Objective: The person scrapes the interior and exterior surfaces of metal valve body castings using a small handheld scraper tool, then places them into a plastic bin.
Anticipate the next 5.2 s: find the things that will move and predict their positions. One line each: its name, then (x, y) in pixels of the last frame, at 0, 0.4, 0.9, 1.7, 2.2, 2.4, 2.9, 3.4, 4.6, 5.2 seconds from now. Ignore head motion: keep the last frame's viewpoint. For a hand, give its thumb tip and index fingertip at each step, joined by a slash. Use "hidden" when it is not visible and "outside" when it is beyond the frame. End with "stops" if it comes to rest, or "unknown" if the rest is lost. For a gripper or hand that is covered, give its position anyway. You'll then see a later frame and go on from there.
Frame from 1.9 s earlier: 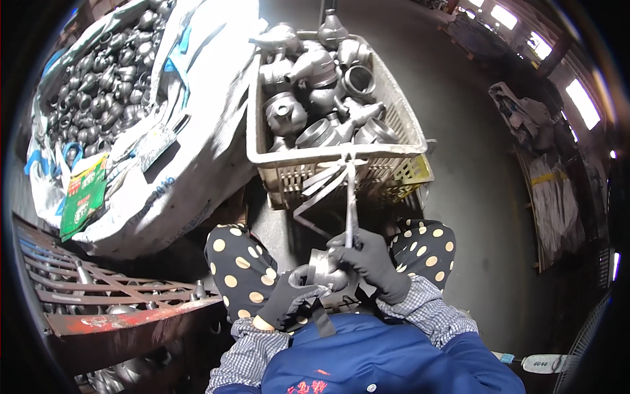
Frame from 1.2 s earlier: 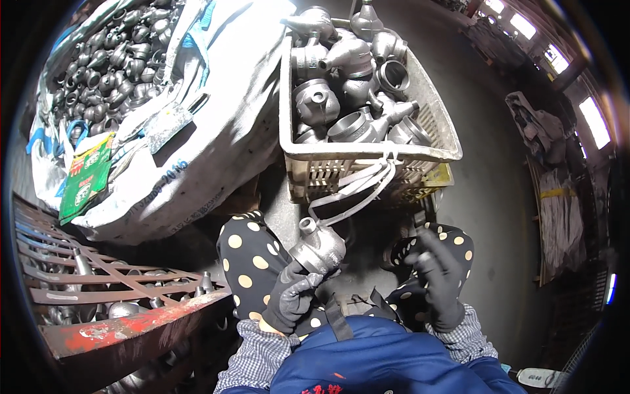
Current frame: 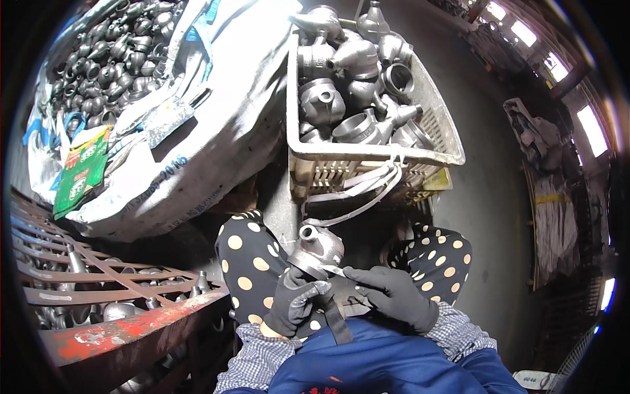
metal valve body casting: (317, 251) (291, 235) (294, 231) (299, 229) (299, 233) (308, 241) (325, 249) (322, 249) (323, 252) (331, 257)
thin metal scraper blade: (337, 271) (246, 187) (180, 112) (173, 123) (325, 248) (338, 268) (345, 268) (347, 270) (347, 277) (353, 267)
left hand: (323, 284)/(325, 274) (304, 264)/(305, 239) (292, 263)/(296, 244) (289, 257)/(298, 244) (297, 268)/(299, 245) (310, 272)/(309, 252) (332, 283)/(332, 270) (331, 284)/(329, 272) (330, 283)/(329, 270) (332, 288)/(333, 259)
right hand: (360, 292)/(347, 273) (283, 216)/(263, 185) (202, 106)/(196, 105) (185, 111)/(184, 113) (355, 262)/(332, 242) (365, 283)/(350, 262) (374, 288)/(359, 267) (377, 287)/(363, 268) (373, 292)/(360, 274) (377, 287)/(369, 267)

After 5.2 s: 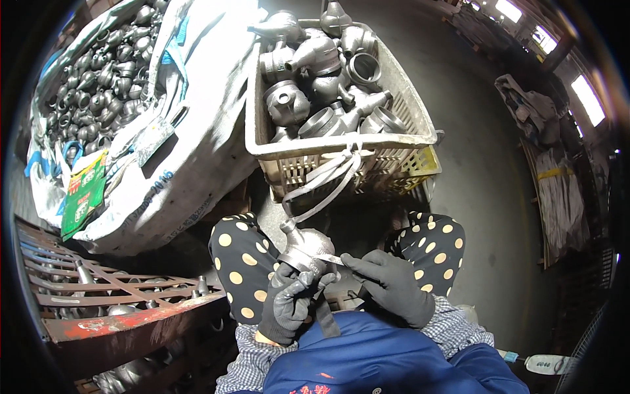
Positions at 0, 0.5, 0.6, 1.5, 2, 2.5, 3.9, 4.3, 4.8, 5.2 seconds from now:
metal valve body casting: (307, 250) (306, 250) (305, 251) (304, 250) (304, 249) (302, 250) (305, 251) (311, 255) (321, 263) (326, 268)
thin metal scraper blade: (331, 259) (329, 260) (330, 264) (329, 261) (328, 262) (328, 265) (327, 271) (350, 250) (363, 245) (369, 244)
left hand: (310, 281)/(311, 253) (307, 276)/(307, 251) (306, 277)/(306, 251) (305, 278)/(305, 255) (305, 278)/(306, 258) (309, 278)/(308, 260) (318, 278)/(312, 259) (311, 273)/(305, 261) (320, 279)/(314, 267) (320, 277)/(318, 273)
right hand: (358, 277)/(346, 258) (361, 280)/(343, 261) (358, 281)/(344, 262) (359, 277)/(343, 260) (358, 278)/(343, 261) (354, 282)/(341, 264) (340, 283)/(331, 272) (357, 269)/(348, 258) (365, 268)/(354, 257) (361, 266)/(356, 248)

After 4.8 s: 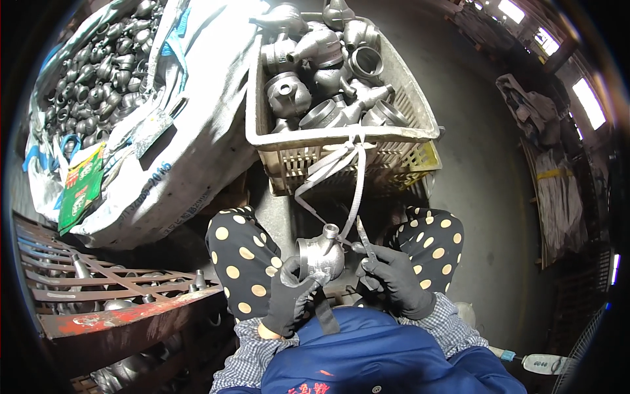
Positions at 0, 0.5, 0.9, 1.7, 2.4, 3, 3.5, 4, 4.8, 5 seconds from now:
metal valve body casting: (321, 257) (325, 262) (325, 264) (336, 271) (344, 263) (347, 262) (352, 260) (352, 252) (347, 255) (343, 252)
thin metal scraper blade: (364, 239) (370, 239) (341, 251) (350, 228) (386, 209) (388, 216) (404, 208) (408, 211) (391, 219) (392, 221)
left hand: (319, 274)/(314, 261) (320, 271)/(318, 267) (317, 266)/(318, 272) (316, 261)/(326, 266) (337, 301)/(336, 280) (345, 288)/(341, 258) (347, 295)/(346, 266) (304, 266)/(316, 253) (298, 270)/(308, 248) (296, 265)/(308, 244)
right hand: (366, 263)/(355, 251) (362, 260)/(356, 242) (337, 271)/(333, 246) (342, 255)/(338, 235) (360, 236)/(355, 224) (361, 244)/(359, 231) (375, 236)/(372, 224) (388, 225)/(379, 221) (379, 237)/(370, 231) (379, 237)/(371, 234)

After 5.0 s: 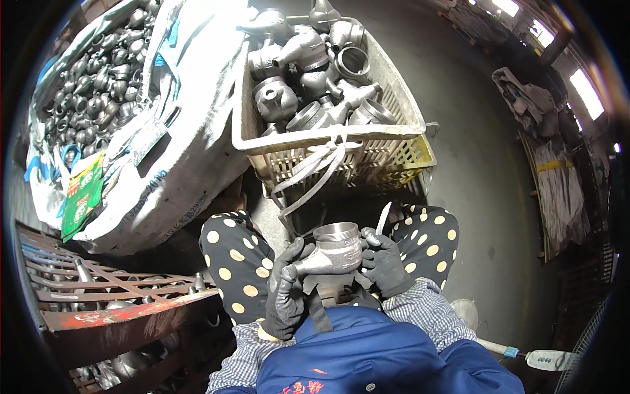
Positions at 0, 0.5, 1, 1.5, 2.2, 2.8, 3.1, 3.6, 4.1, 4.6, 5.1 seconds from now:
metal valve body casting: (334, 251) (318, 248) (318, 252) (320, 259) (314, 257) (314, 257) (324, 238) (324, 245) (323, 244) (328, 241) (308, 240)
thin metal scraper blade: (383, 219) (366, 232) (364, 231) (359, 231) (360, 231) (360, 231) (369, 228) (373, 226) (376, 223) (380, 222) (359, 231)
left hand: (285, 265)/(298, 244) (262, 242)/(278, 218) (258, 240)/(286, 224) (270, 246)/(289, 225) (252, 237)/(274, 221) (256, 239)/(273, 221) (247, 255)/(269, 241) (297, 265)/(303, 255) (315, 287)/(297, 285) (303, 277)/(300, 273) (306, 264)/(310, 242)
right hand: (371, 236)/(362, 232) (356, 254)/(353, 251) (351, 256)/(347, 248) (348, 246)/(337, 248) (352, 249)/(337, 244) (351, 247)/(337, 251) (362, 243)/(353, 252) (361, 243)/(341, 243) (363, 242)/(352, 242) (364, 241)/(348, 237) (348, 255)/(334, 248)

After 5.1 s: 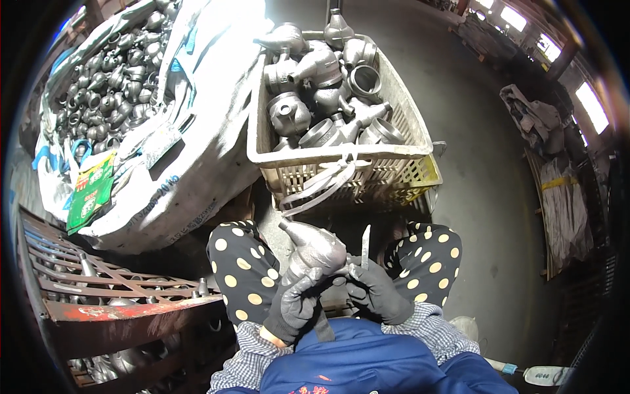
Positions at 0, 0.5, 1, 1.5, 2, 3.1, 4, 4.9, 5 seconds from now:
metal valve body casting: (315, 252) (299, 254) (302, 256) (304, 257) (306, 258) (316, 260) (319, 261) (329, 264) (329, 265)
thin metal scraper blade: (365, 246) (335, 264) (331, 265) (335, 268) (338, 270) (344, 243) (358, 233) (379, 231) (380, 237)
left hand: (312, 276)/(317, 254) (303, 280)/(313, 261) (310, 282)/(317, 272) (308, 281)/(316, 269) (310, 280)/(315, 266) (318, 286)/(319, 266) (320, 288)/(327, 268) (335, 287)/(335, 280) (332, 287)/(333, 279)
right hand: (353, 269)/(340, 261) (364, 284)/(351, 263) (365, 284)/(345, 264) (365, 285)/(349, 267) (366, 285)/(353, 267) (343, 278)/(343, 243) (355, 259)/(357, 228) (352, 261)/(340, 242) (357, 261)/(345, 245)

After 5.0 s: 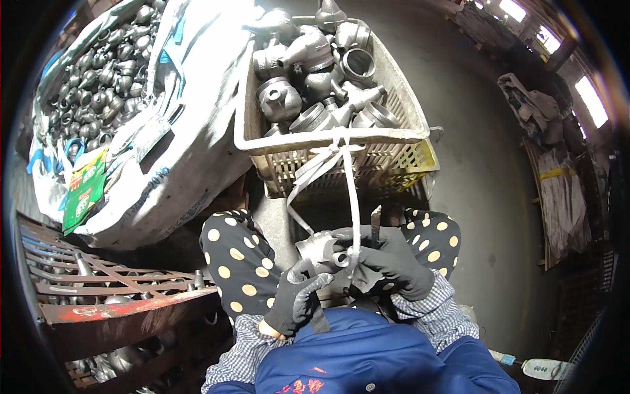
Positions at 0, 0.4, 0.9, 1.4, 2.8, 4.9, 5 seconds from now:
metal valve body casting: (323, 254) (320, 255) (312, 252) (319, 271) (299, 263) (303, 265) (303, 267)
thin metal scraper blade: (375, 225) (414, 207) (372, 221) (345, 278) (324, 258) (328, 258) (324, 264)
left hand: (327, 277)/(328, 269) (323, 281)/(324, 255) (318, 277)/(314, 270) (312, 287)/(313, 272) (263, 248)/(310, 242) (267, 254)/(304, 243) (266, 255)/(306, 243)
right hand: (352, 250)/(339, 233) (404, 234)/(399, 219) (375, 240)/(370, 225) (349, 298)/(330, 266) (347, 276)/(337, 255) (358, 273)/(342, 255) (354, 277)/(341, 259)

